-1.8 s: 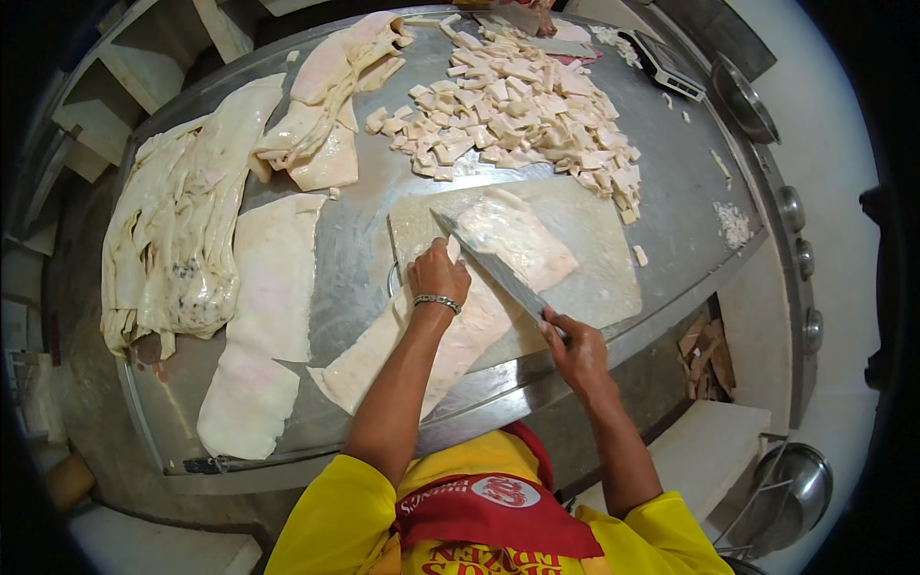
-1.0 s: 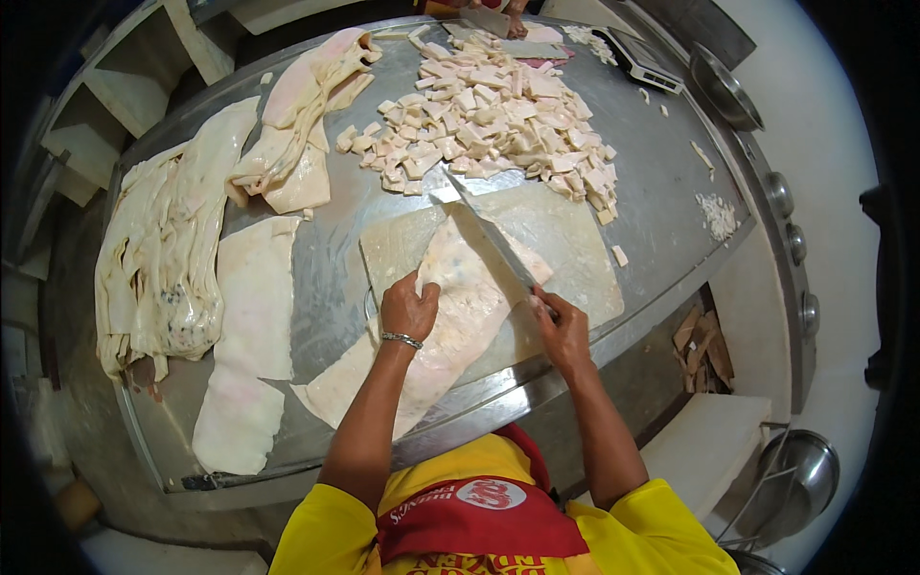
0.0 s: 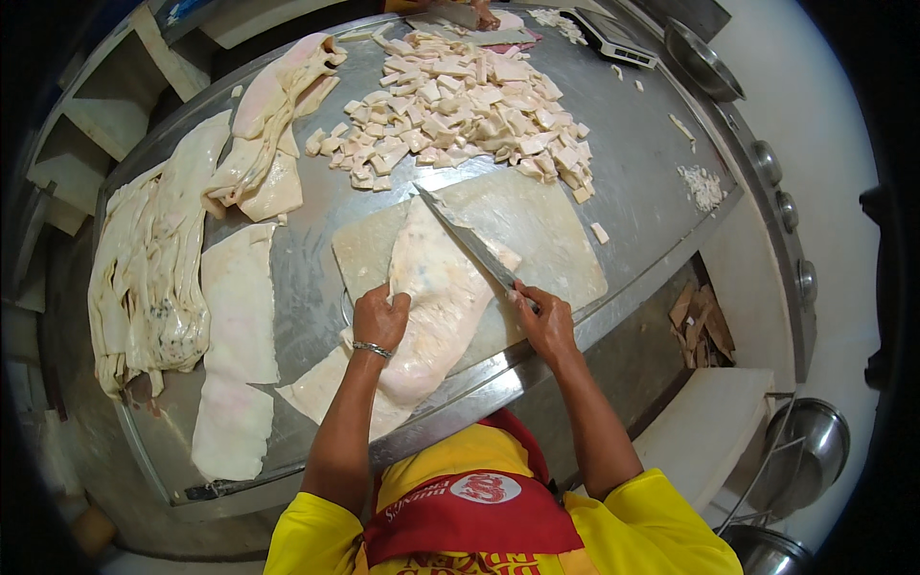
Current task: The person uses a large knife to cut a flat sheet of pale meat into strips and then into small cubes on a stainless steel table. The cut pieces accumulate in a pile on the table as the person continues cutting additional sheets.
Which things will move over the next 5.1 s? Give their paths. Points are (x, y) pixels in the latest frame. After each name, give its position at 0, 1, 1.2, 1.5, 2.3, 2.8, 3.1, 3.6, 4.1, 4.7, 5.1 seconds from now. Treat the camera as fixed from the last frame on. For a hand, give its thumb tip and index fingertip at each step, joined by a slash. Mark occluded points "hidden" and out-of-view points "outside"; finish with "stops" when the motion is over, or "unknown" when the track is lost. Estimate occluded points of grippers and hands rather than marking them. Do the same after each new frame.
large kitchen knife: (480, 252) (662, 270) (677, 271) (672, 258) (686, 266) (718, 236) (731, 231) (721, 240) (620, 252) (574, 269) (569, 263)
flat sheet of pale pork skin: (428, 309) (361, 279) (400, 188) (470, 251) (493, 255) (493, 255) (493, 255) (493, 255) (493, 255) (475, 266) (477, 260)
left hand: (401, 297)/(397, 299) (326, 200)/(337, 196) (438, 210)/(448, 188) (517, 310)/(499, 272) (582, 286)/(584, 249) (691, 226)/(696, 207) (698, 204)/(697, 188) (683, 211)/(678, 190) (518, 276)/(501, 257) (521, 267)/(485, 234) (521, 271)/(484, 240)
right hand: (513, 295)/(521, 288) (669, 320)/(667, 313) (685, 316)/(681, 310) (684, 311)/(679, 306) (693, 307)/(699, 297) (726, 265)/(730, 255) (742, 262)/(745, 253) (728, 290)/(725, 290) (665, 289)/(658, 281) (616, 309)/(613, 293) (612, 304)/(610, 287)

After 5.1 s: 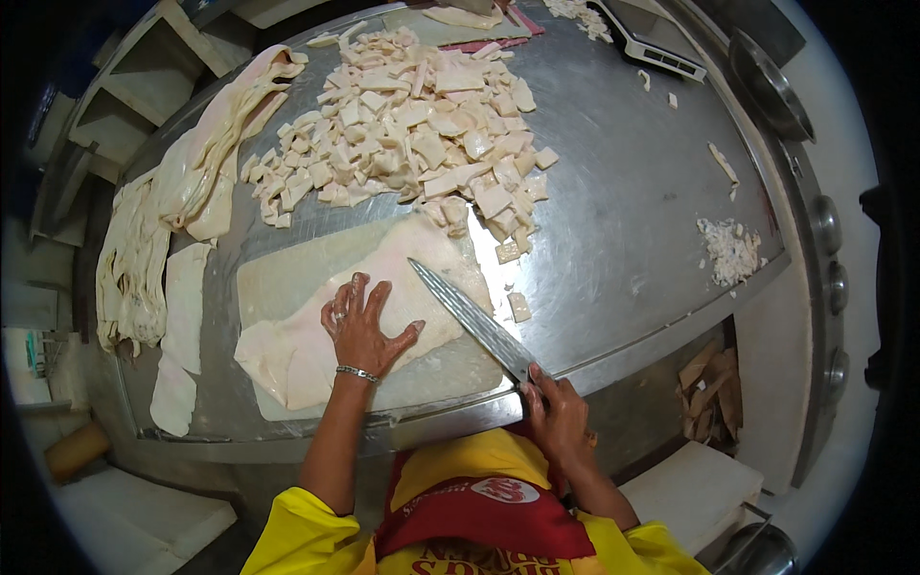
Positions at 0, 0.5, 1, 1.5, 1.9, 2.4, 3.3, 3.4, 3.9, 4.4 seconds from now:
large kitchen knife: (484, 329) (489, 325) (484, 315) (477, 296) (485, 292) (519, 296) (471, 281) (488, 295) (456, 296) (489, 326)
flat sheet of pale pork skin: (356, 313) (359, 309) (359, 313) (361, 313) (361, 315) (364, 316) (358, 328) (351, 329) (345, 326) (339, 337)
left hand: (417, 329)/(383, 287) (409, 324)/(375, 282) (410, 329)/(377, 289) (409, 328)/(374, 290) (408, 328)/(373, 290) (443, 328)/(427, 286) (439, 334)/(423, 304) (441, 335)/(426, 306) (432, 328)/(432, 309) (402, 350)/(403, 336)
right hand: (525, 391)/(532, 369) (524, 380)/(533, 356) (518, 375)/(526, 355) (513, 350)/(523, 330) (522, 344)/(530, 325) (562, 355)/(566, 339) (512, 333)/(517, 321) (528, 352)/(533, 340) (492, 353)/(501, 339) (528, 389)/(534, 378)

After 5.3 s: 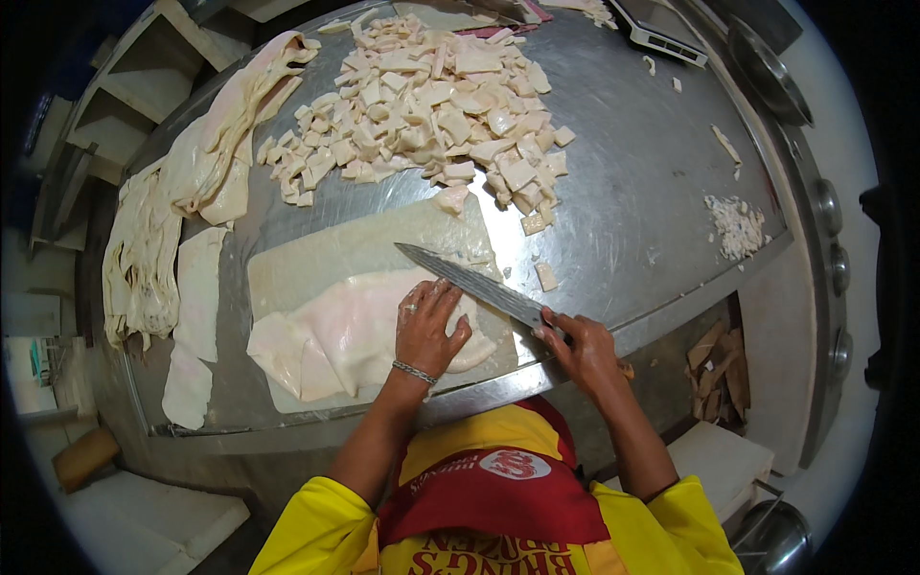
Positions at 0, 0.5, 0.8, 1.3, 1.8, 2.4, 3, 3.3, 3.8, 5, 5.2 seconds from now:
large kitchen knife: (492, 293) (491, 285) (532, 293) (522, 299) (475, 281) (575, 282) (783, 333) (750, 348) (644, 285) (498, 332) (484, 324)
flat sheet of pale pork skin: (371, 328) (369, 329) (368, 330) (365, 329) (363, 331) (408, 314) (408, 314) (408, 314) (411, 327) (360, 301) (354, 304)
left hand: (461, 320)/(456, 291) (460, 323)/(454, 296) (461, 324)/(452, 297) (461, 325)/(454, 300) (462, 322)/(454, 296) (560, 321)/(562, 278) (721, 219)/(717, 192) (637, 218)/(637, 186) (429, 311)/(425, 269) (351, 314)/(325, 269) (378, 309)/(362, 263)
right hand: (538, 333)/(546, 313) (548, 314)/(551, 293) (589, 327)/(593, 302) (584, 333)/(587, 308) (528, 312)/(534, 288) (611, 335)/(626, 306) (773, 387)/(788, 376) (737, 409)/(743, 402) (668, 354)/(673, 340) (532, 403)/(541, 385) (517, 396)/(527, 378)

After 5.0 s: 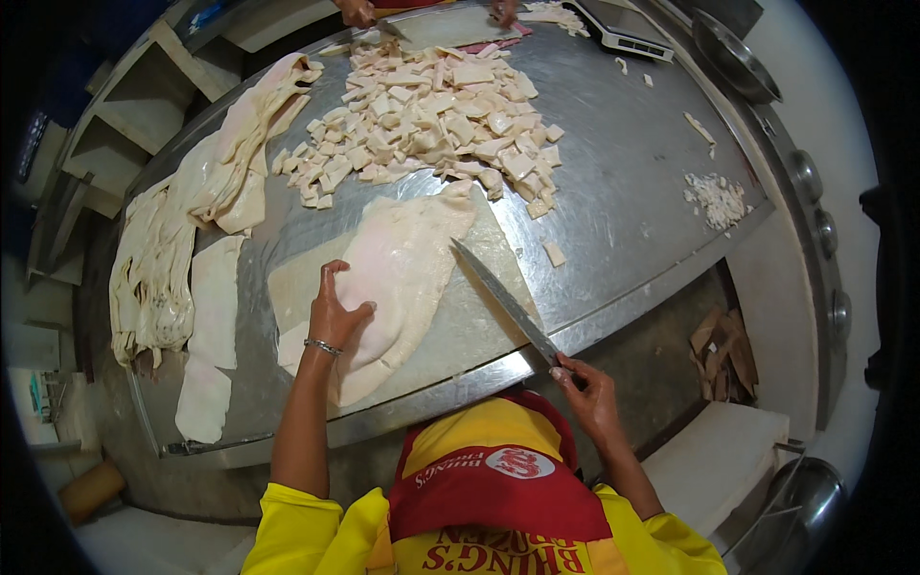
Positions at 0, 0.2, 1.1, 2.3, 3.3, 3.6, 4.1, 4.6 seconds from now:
large kitchen knife: (515, 310) (501, 305) (520, 301) (486, 259) (634, 248) (754, 283) (690, 273) (526, 258)
left hand: (373, 308)/(345, 266) (400, 300)/(383, 257) (435, 296)/(438, 272) (445, 257)/(442, 255) (458, 234)/(451, 225) (656, 131)/(648, 110) (477, 270)/(459, 240) (326, 368)/(305, 373)
right hand: (555, 372)/(560, 358) (541, 367)/(547, 353) (560, 359)/(565, 341) (549, 288)/(538, 281) (656, 309)/(649, 297) (732, 331)/(728, 321) (691, 334)/(684, 330) (588, 293)/(580, 288)

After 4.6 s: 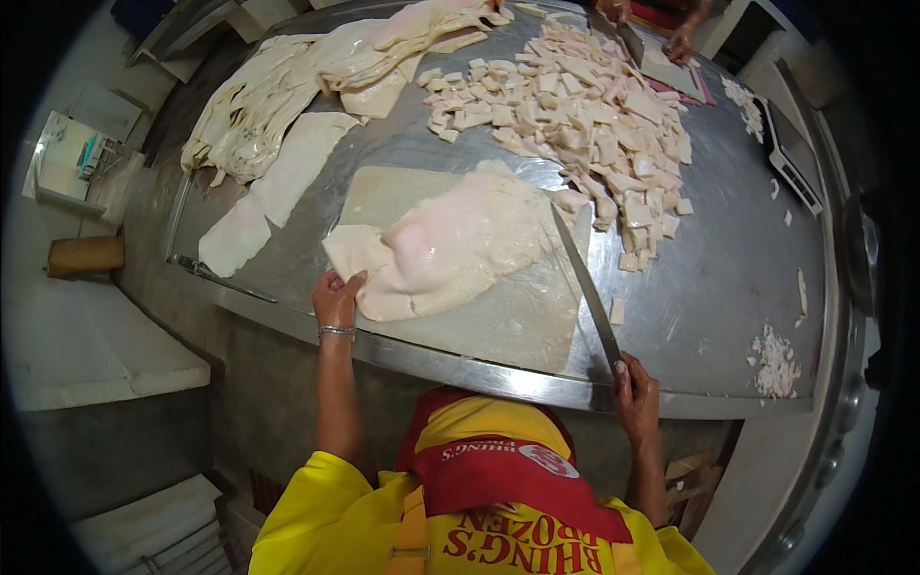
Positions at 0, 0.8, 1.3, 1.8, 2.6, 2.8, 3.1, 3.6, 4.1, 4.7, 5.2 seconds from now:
large kitchen knife: (592, 298) (594, 313) (604, 322) (627, 316) (499, 313) (478, 310) (478, 300) (526, 301) (560, 330) (586, 313) (496, 323)
flat sheet of pale pork skin: (446, 244) (418, 225) (408, 102) (455, 258) (463, 254) (460, 256) (456, 255) (477, 263) (489, 266) (487, 271) (458, 258)
left hand: (362, 275)/(341, 268) (299, 202)/(299, 177) (430, 87)/(411, 47) (465, 288)/(443, 253) (361, 238)/(349, 229) (360, 243)/(344, 236) (376, 241)/(373, 240) (394, 255)/(392, 232) (418, 247)/(413, 236) (423, 245)/(423, 226) (351, 251)/(337, 232)
right hand: (621, 365)/(618, 356) (605, 383)/(605, 372) (608, 387)/(607, 378) (632, 391)/(627, 382) (548, 384)/(552, 365) (530, 386)/(536, 367) (517, 376)/(521, 361) (537, 391)/(542, 374) (563, 399)/(567, 384) (588, 395)/(588, 381) (524, 402)/(533, 389)

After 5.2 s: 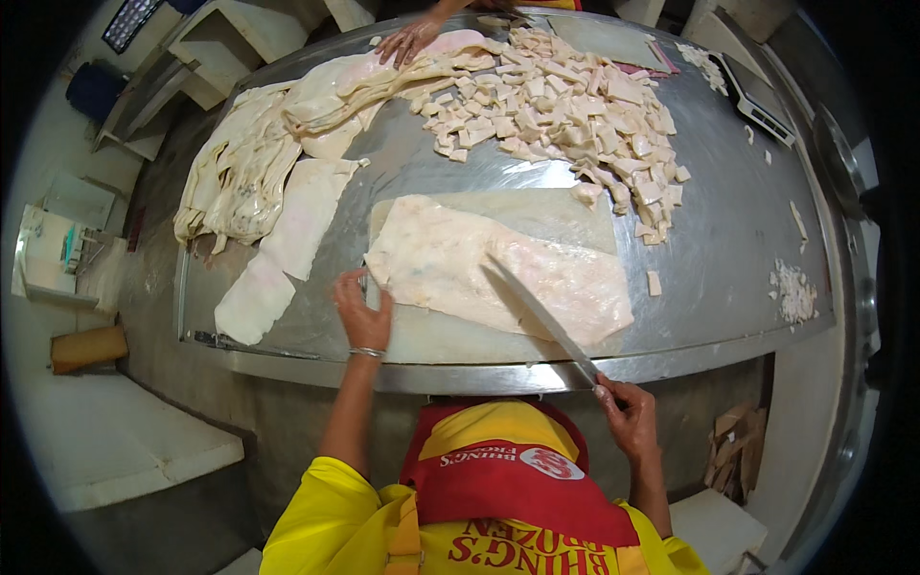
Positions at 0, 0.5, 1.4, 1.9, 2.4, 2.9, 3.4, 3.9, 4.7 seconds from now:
large kitchen knife: (551, 325) (486, 344) (427, 292) (434, 291) (460, 306) (482, 323) (465, 331) (481, 336) (485, 369)
left hand: (387, 291)/(369, 275) (428, 288)/(422, 268) (420, 288)/(411, 280) (416, 291)/(411, 281) (413, 290)/(410, 282) (412, 289)/(409, 281) (414, 289)/(411, 276) (412, 283)/(411, 274) (398, 287)/(404, 272)
right hand: (597, 390)/(601, 376) (511, 417)/(522, 402) (451, 361)/(463, 347) (456, 359)/(468, 344) (477, 374)/(490, 361) (499, 397)/(512, 386) (476, 408)/(489, 398) (490, 412)/(505, 401) (494, 445)/(507, 435)

